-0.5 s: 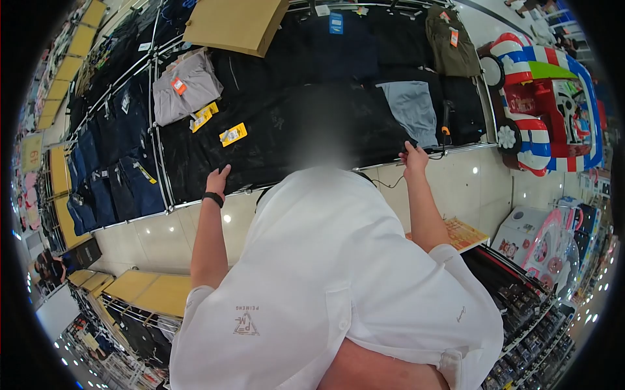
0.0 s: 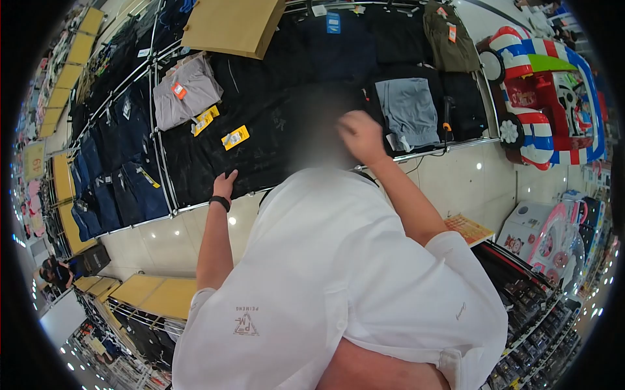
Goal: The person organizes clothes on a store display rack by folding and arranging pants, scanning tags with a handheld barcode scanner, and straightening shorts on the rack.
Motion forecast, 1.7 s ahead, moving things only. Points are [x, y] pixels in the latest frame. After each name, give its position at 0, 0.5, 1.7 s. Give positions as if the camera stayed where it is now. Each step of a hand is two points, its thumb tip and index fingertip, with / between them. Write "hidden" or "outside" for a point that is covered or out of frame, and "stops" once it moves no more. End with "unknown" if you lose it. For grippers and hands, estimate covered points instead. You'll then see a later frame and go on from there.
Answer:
left hand: [236, 170]/[235, 171] [226, 167]/[219, 168] [218, 177]/[217, 179]
right hand: [343, 129]/[345, 124] [358, 104]/[360, 105] [390, 139]/[392, 143]

